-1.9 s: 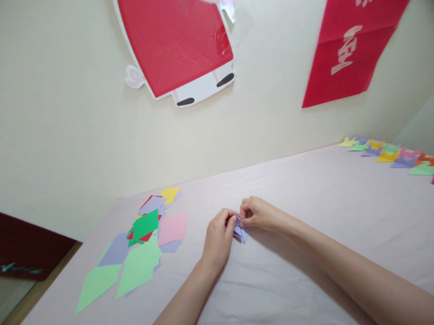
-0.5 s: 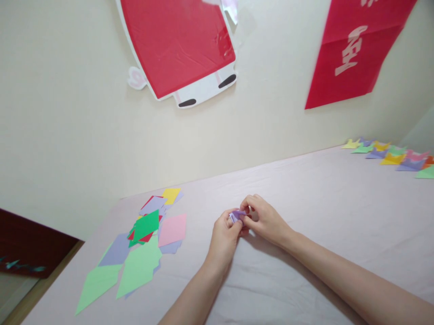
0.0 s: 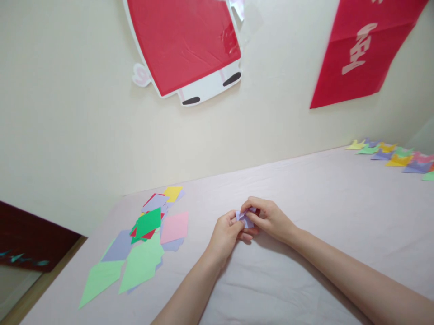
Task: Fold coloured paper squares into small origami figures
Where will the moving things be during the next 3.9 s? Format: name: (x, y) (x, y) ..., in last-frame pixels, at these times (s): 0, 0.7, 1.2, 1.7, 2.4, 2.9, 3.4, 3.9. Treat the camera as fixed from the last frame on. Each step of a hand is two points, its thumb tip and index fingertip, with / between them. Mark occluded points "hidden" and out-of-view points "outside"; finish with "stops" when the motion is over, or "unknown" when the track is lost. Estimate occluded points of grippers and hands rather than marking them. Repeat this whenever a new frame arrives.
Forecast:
left hand: (251, 220)/(252, 216) (246, 211)/(247, 219) (241, 209)/(241, 218) (240, 207)/(242, 216) (247, 212)/(249, 216) (235, 224)/(240, 223) (233, 233)/(240, 233) (237, 226)/(242, 228)
right hand: (249, 214)/(243, 216) (245, 211)/(243, 213) (245, 207)/(245, 212) (247, 203)/(253, 214) (246, 204)/(255, 213) (248, 206)/(247, 206) (243, 225)/(242, 230) (245, 230)/(242, 228)

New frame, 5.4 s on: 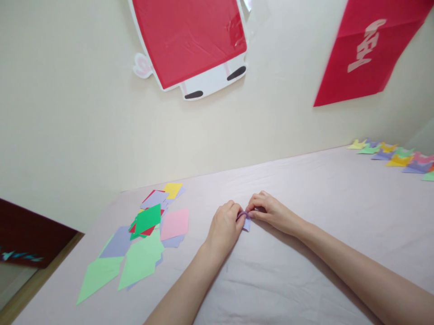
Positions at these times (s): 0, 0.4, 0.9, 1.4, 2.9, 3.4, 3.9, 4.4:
lavender origami paper: (245, 220) (242, 219) (241, 219) (241, 219) (244, 211) (243, 212) (247, 211) (248, 211)
left hand: (241, 215)/(244, 219) (238, 212)/(242, 219) (241, 213)/(241, 215) (238, 206)/(243, 214) (252, 241)/(248, 218) (255, 236)/(250, 215) (262, 242)/(250, 215) (262, 241)/(248, 215)
right hand: (247, 212)/(247, 217) (243, 214)/(245, 216) (242, 213)/(243, 215) (245, 214)/(247, 216) (246, 211)/(241, 212) (248, 205)/(243, 207) (248, 201)/(244, 204) (249, 200)/(244, 203)

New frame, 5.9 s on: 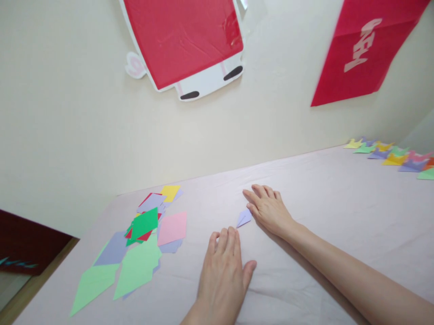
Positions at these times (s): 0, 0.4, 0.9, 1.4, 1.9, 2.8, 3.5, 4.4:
left hand: (249, 257)/(237, 233) (271, 243)/(252, 214) (261, 260)/(244, 229) (245, 223)/(244, 217) (242, 218)/(244, 215) (245, 217)/(244, 223) stops
right hand: (250, 203)/(244, 192) (250, 203)/(245, 191) (251, 203)/(245, 193) (257, 206)/(246, 207) (250, 213)/(247, 217) (248, 214)/(251, 218) (250, 210)/(252, 215) (249, 209)/(254, 216)

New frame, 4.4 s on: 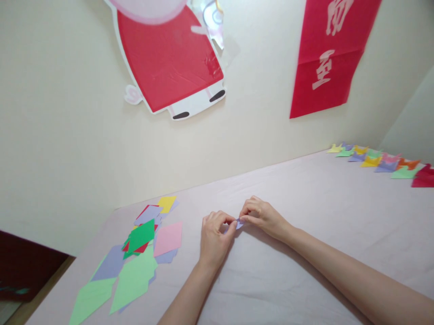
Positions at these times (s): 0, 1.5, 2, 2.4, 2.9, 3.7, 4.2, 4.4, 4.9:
lavender origami paper: (239, 224) (234, 215) (233, 217) (232, 217) (232, 218) (230, 214) (235, 216) stops
left hand: (235, 221)/(236, 228) (234, 217)/(236, 222) (235, 218)/(236, 223) (233, 216)/(235, 221) (234, 217)/(234, 222) (231, 215)/(233, 220) stops
right hand: (238, 216)/(244, 222) (235, 212)/(235, 216) (236, 213)/(236, 216) (236, 213)/(237, 217) (235, 215)/(236, 219) (232, 218)/(238, 224) stops

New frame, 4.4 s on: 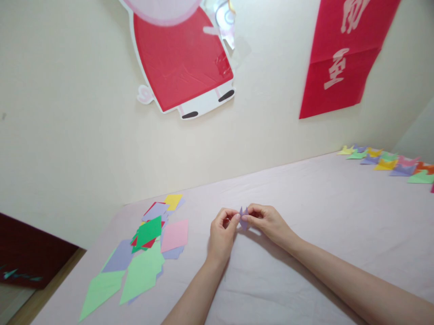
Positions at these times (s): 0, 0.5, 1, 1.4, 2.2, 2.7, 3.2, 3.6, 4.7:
left hand: (239, 215)/(240, 218) (240, 216)/(240, 218) (239, 216)/(240, 219) (243, 217)/(242, 220) (242, 220)/(243, 225) (246, 220)/(246, 227) (245, 216)/(248, 225) (247, 223)/(249, 230) (242, 214)/(241, 218)
right hand: (241, 217)/(246, 223) (241, 219)/(243, 223) (242, 218)/(246, 225) (243, 215)/(249, 223) (243, 213)/(247, 216) (245, 209)/(249, 215) (244, 209)/(250, 215) (246, 209)/(248, 213) (243, 213)/(243, 217)

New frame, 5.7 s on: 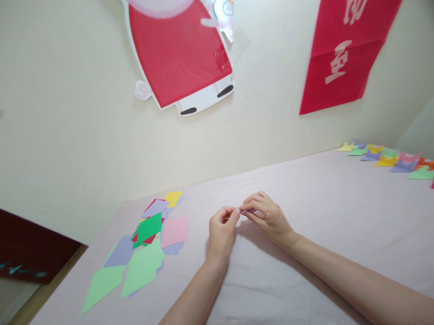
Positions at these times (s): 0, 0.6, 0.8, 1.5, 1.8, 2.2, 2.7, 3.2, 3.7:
right hand: (243, 210)/(239, 213) (244, 211)/(241, 214) (244, 210)/(243, 213) (243, 209)/(244, 214) (241, 210)/(243, 212) (242, 209)/(246, 213) (242, 208)/(245, 212) (245, 208)/(242, 200) (242, 213)/(243, 213)

